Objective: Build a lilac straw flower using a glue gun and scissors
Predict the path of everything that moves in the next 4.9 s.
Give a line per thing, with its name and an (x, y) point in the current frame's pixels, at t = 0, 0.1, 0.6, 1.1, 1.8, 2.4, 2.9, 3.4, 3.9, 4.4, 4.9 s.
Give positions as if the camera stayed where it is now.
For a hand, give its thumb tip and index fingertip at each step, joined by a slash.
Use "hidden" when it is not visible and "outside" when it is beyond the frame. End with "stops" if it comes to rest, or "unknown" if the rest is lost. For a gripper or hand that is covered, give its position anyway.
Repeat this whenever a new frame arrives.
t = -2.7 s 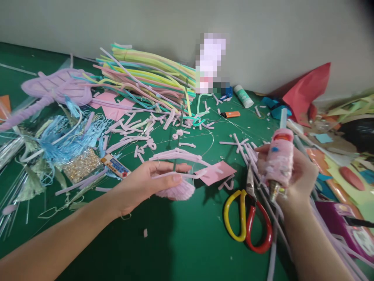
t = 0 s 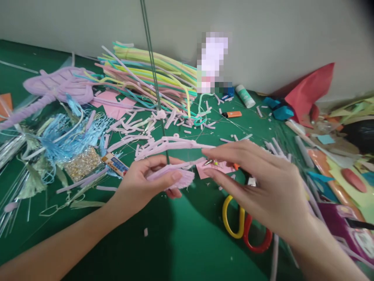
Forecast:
lilac pipe-cleaner flower on green wire stem: (172, 173) (171, 172) (170, 171) (168, 171) (166, 172) (165, 173) (165, 175) (168, 175) (168, 177) (169, 180) (170, 178)
left hand: (188, 173)/(183, 167) (188, 175)/(184, 169) (179, 165)/(183, 165) (179, 166)/(179, 165) (174, 166)/(177, 167) (178, 167)/(177, 171) (180, 172)/(179, 176) (179, 173)/(178, 175) (180, 174)/(180, 176) (184, 175)/(184, 179) (186, 183)/(184, 172)
right hand: (215, 169)/(208, 162) (208, 166)/(199, 167) (205, 171)/(196, 175) (196, 176)/(189, 178) (187, 178)/(186, 173) (187, 176)/(184, 174) (183, 174)/(184, 178) (191, 177)/(190, 179) (186, 179)/(190, 185) (186, 184)/(188, 186) (194, 174)/(193, 172)

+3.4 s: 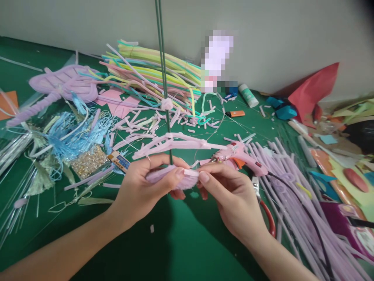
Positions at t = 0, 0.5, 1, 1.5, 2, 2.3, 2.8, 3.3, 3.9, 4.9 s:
lilac pipe-cleaner flower on green wire stem: (174, 173) (174, 174) (176, 177) (177, 175) (175, 174) (171, 169) (174, 175) (174, 177) (157, 139) (174, 167)
left hand: (186, 170)/(184, 172) (186, 171)/(186, 173) (191, 172)/(190, 176) (193, 180)/(190, 170) (193, 177)/(190, 172) (189, 170)/(185, 168) (190, 176)/(188, 176) (192, 177)/(188, 178) (165, 148)/(168, 146) (171, 153)/(172, 155)
right hand: (198, 174)/(196, 177) (193, 176)/(197, 182) (193, 181)/(195, 183) (200, 172)/(199, 170) (199, 178)/(193, 174) (200, 180)/(191, 171) (198, 176)/(196, 181) (198, 179)/(197, 183) (232, 144)/(203, 152) (220, 227)/(202, 222)

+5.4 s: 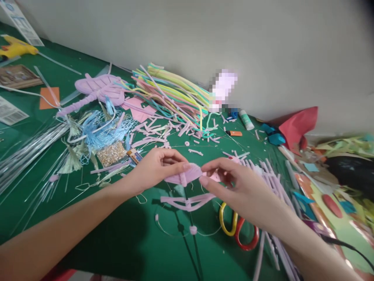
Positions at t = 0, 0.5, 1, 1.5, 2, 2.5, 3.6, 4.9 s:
lilac pipe-cleaner flower on green wire stem: (184, 176) (187, 182) (186, 180) (189, 171) (192, 169) stops
left hand: (195, 169)/(189, 169) (197, 170)/(190, 174) (197, 165)/(189, 174) (190, 156)/(184, 177) (187, 164)/(182, 165) (190, 167)/(184, 168) (189, 161)/(181, 163) (190, 164)/(184, 167)
right hand: (205, 178)/(207, 177) (193, 188)/(198, 189) (193, 186)/(201, 189) (200, 172)/(199, 173) (202, 170)/(200, 169) (191, 170)/(190, 164) (288, 132)/(270, 157) (197, 169)/(202, 173)

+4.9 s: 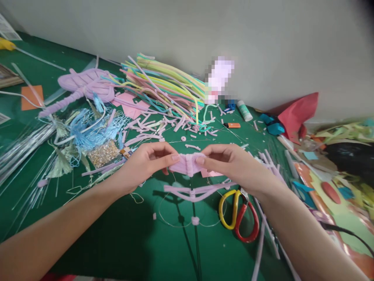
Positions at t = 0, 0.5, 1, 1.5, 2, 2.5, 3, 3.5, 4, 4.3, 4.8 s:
lilac pipe-cleaner flower on green wire stem: (189, 166) (186, 155) (183, 156) (190, 160) (190, 160) (191, 161) (193, 161) (193, 161) (191, 159) (190, 157) (205, 135)
left hand: (184, 161)/(179, 164) (181, 155)/(175, 154) (178, 153)/(171, 154) (189, 181)/(189, 164) (185, 183)/(189, 164) (188, 185)/(193, 164) (190, 186)/(195, 159) (189, 189)/(194, 166) (188, 180)/(193, 166) (187, 178)/(193, 164) (161, 138)/(196, 156)
right hand: (192, 166)/(197, 169) (203, 136)/(198, 148) (200, 179)/(197, 177) (199, 183)/(200, 179) (215, 184)/(210, 177) (209, 182)/(211, 184) (196, 181)/(194, 186) (203, 171)/(213, 176) (203, 167)/(208, 172) (204, 166)/(205, 170) (209, 162)/(197, 145)

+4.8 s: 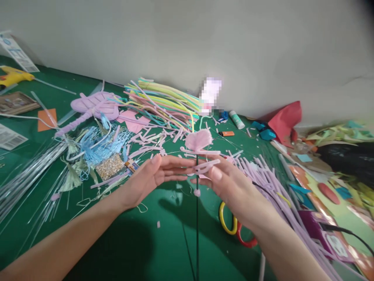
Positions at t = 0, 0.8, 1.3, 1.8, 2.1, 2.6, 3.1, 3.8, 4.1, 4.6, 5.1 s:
lilac pipe-cleaner flower on green wire stem: (199, 146) (186, 170) (179, 167) (180, 169) (181, 170) stops
pink hot glue gun: hidden hidden (228, 165) (241, 159) (227, 162) (223, 165) (266, 153) (234, 167) stops
small pink paper card: (206, 176) (206, 176) (206, 176) (209, 158) (205, 165) (206, 171) (200, 170) stops
left hand: (163, 151)/(193, 164) (192, 178)/(184, 169) (189, 177)/(183, 171) (192, 178)/(185, 172) (192, 179)/(186, 173) (193, 181)/(191, 172) stops
right hand: (202, 168)/(193, 154) (210, 171)/(207, 173) (224, 169)/(233, 166) (230, 166)/(246, 173) (220, 169)/(232, 176) (219, 172)/(232, 176) (251, 161)/(259, 170) (225, 173)/(238, 180) stops

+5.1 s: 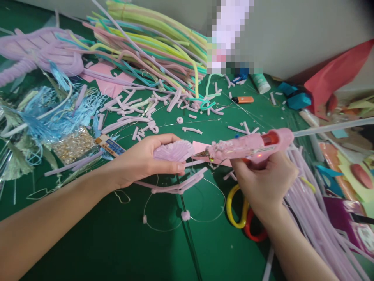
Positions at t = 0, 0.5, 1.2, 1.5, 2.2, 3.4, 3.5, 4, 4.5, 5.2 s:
lilac pipe-cleaner flower on green wire stem: (175, 154) (174, 153) (174, 154) (174, 154) (174, 153) (178, 165) stops
pink hot glue gun: (254, 148) (252, 148) (252, 148) (252, 148) (252, 126) (258, 133) stops
left hand: (193, 168)/(188, 155) (193, 169)/(188, 156) (190, 169)/(187, 157) (191, 168)/(189, 156) (193, 171)/(185, 158) (186, 181)/(183, 168) (184, 183)/(184, 168) (184, 179)/(181, 171) (187, 178)/(181, 171) (196, 174)/(181, 173)
right hand: (235, 154)/(254, 167) (236, 153)/(255, 166) (236, 153)/(255, 168) (237, 154)/(254, 168) (236, 137)/(254, 144) (201, 156)/(201, 163) (202, 157)/(201, 164) (203, 159)/(202, 166) (202, 160)/(202, 167) (206, 154)/(201, 165)

